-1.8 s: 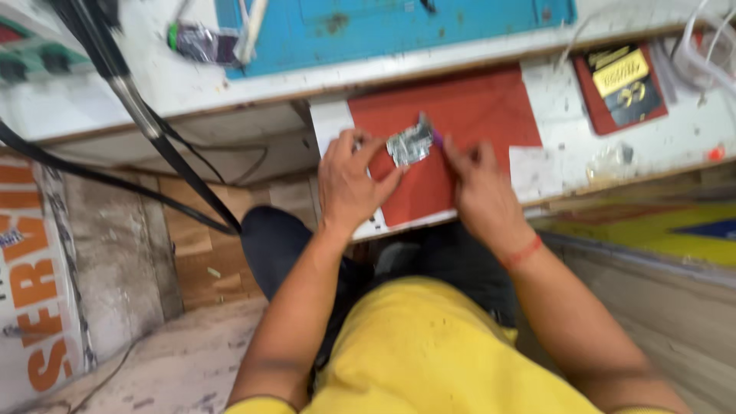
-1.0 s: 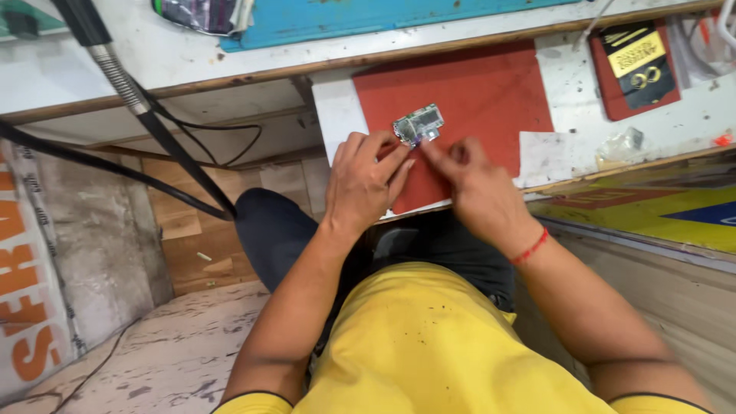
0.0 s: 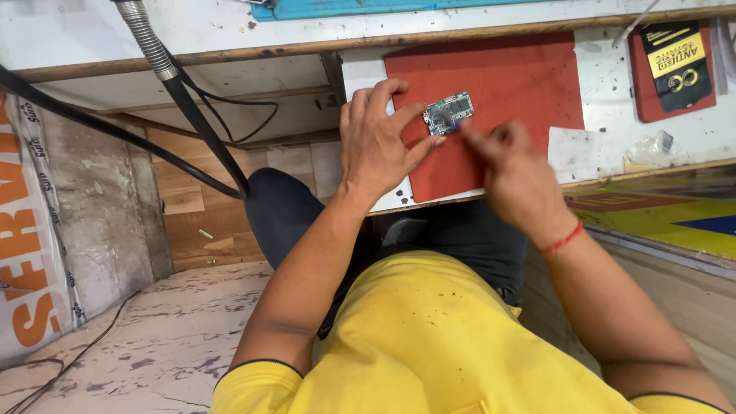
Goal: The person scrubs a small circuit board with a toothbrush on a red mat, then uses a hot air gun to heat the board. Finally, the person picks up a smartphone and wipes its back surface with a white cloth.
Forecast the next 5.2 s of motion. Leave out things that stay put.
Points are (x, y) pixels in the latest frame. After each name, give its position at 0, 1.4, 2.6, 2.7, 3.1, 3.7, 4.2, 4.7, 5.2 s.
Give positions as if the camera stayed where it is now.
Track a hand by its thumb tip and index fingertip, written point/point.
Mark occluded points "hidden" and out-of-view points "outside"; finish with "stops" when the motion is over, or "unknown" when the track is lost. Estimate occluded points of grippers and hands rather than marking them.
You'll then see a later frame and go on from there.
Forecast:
purple toothbrush: (457, 124) (442, 144) (449, 127) (478, 102) (471, 119) (463, 132) (454, 134) (461, 118) (458, 122)
right hand: (492, 158)/(466, 125) (484, 174)/(457, 134) (491, 158)/(463, 121) (500, 155)/(472, 118) (501, 160)/(473, 125) (507, 162)/(479, 126) (502, 170)/(474, 134) (496, 149)/(474, 116) (495, 152)/(472, 116)

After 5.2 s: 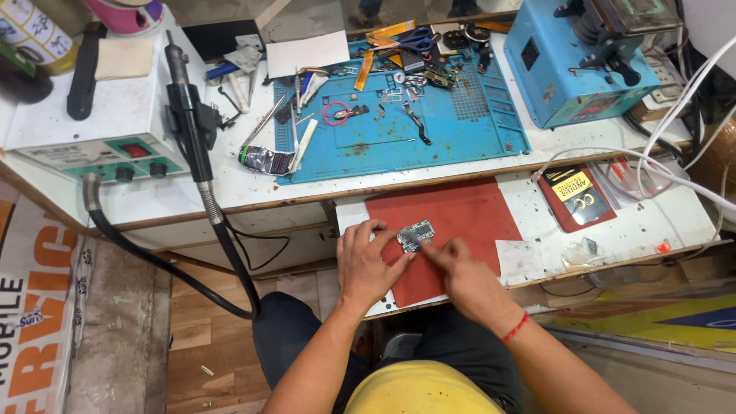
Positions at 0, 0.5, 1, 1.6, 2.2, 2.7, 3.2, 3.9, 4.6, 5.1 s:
purple toothbrush: (419, 244) (415, 246) (415, 248) (421, 247) (428, 237) (430, 236) (430, 231) (429, 237) (433, 226) (432, 229)
left hand: (410, 257)/(396, 236) (409, 258)/(395, 235) (409, 258)/(394, 235) (410, 259)/(395, 236) (410, 258)/(395, 235) (410, 260)/(395, 238) (407, 260)/(392, 238) (407, 260)/(392, 238) (449, 315)/(451, 315) outside
right hand: (452, 266)/(428, 239) (450, 270)/(424, 241) (449, 272)/(424, 245) (449, 267)/(427, 242) (452, 270)/(427, 242) (450, 269)/(429, 240) (448, 265)/(430, 238) (453, 267)/(429, 237) (459, 259)/(437, 232) (460, 257)/(442, 232)

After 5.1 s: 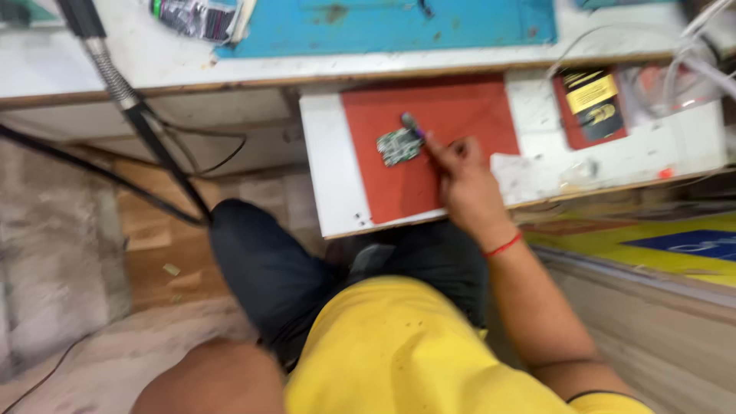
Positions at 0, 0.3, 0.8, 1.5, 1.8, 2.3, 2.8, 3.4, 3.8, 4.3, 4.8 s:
purple toothbrush: (421, 135) (423, 131) (396, 156) (403, 154) (423, 138) (418, 146) (414, 162) (401, 163) (397, 165) (394, 163) (408, 156)
right hand: (448, 170)/(432, 140) (441, 157)/(427, 134) (427, 182)/(406, 156) (446, 179)/(421, 149) (449, 182)/(422, 149) (448, 189)/(423, 153) (446, 194)/(425, 160) (435, 181)/(410, 152) (441, 191)/(410, 159) (432, 193)/(402, 157) (438, 186)/(412, 154)

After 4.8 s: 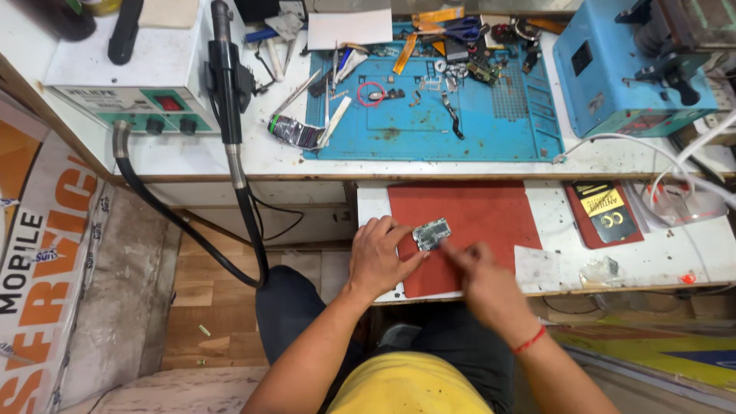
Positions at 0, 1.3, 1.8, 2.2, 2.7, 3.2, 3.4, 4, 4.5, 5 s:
purple toothbrush: (443, 244) (445, 241) (447, 247) (446, 237) (428, 249) (437, 248) (439, 245) (439, 243) (427, 250) (448, 239)
right hand: (469, 273)/(446, 242) (471, 271)/(448, 241) (476, 276)/(452, 244) (476, 272)/(450, 239) (461, 273)/(435, 247) (471, 274)/(443, 246) (468, 275)/(446, 242) (471, 271)/(447, 242) (460, 277)/(436, 249) (484, 251)/(444, 239)

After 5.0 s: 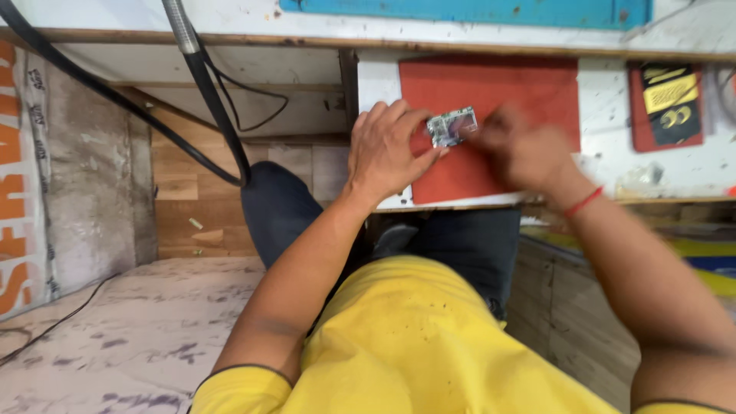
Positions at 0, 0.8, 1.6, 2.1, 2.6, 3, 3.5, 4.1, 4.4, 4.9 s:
purple toothbrush: (466, 132) (444, 132) (455, 119) (450, 123) (450, 122) (485, 134) (469, 144) (454, 128) (448, 140) (441, 141)
left hand: (442, 152)/(427, 112) (437, 159)/(425, 119) (437, 156)/(422, 126) (439, 155)/(423, 125) (438, 155)/(424, 125) (435, 156)/(422, 128) (441, 154)/(421, 129) stops
right hand: (507, 148)/(461, 132) (497, 141)/(452, 130) (496, 133)/(453, 117) (499, 130)/(454, 116) (505, 154)/(462, 120) (501, 180)/(488, 142) (489, 173)/(473, 138) (470, 164)/(458, 134) (475, 174)/(453, 136) (475, 174)/(449, 137)

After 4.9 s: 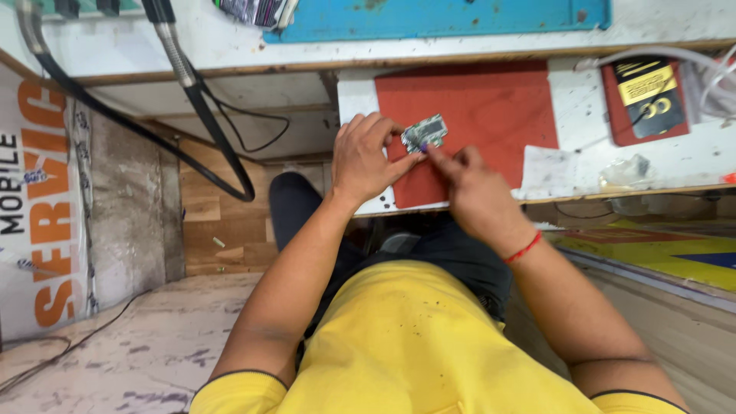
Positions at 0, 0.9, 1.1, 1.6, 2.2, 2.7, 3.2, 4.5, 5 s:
purple toothbrush: (424, 147) (434, 140) (425, 143) (425, 149) (429, 145) (444, 130) (444, 131) (432, 141) (425, 139)
left hand: (418, 158)/(399, 139) (422, 155)/(399, 132) (419, 156)/(400, 134) (417, 156)/(402, 132) stops
right hand: (460, 177)/(431, 143) (458, 167)/(435, 137) (461, 168)/(434, 136) (464, 175)/(434, 140) (465, 170)/(437, 140) (477, 172)/(445, 136) (472, 168)/(443, 134) (469, 171)/(439, 138) (460, 174)/(432, 138)

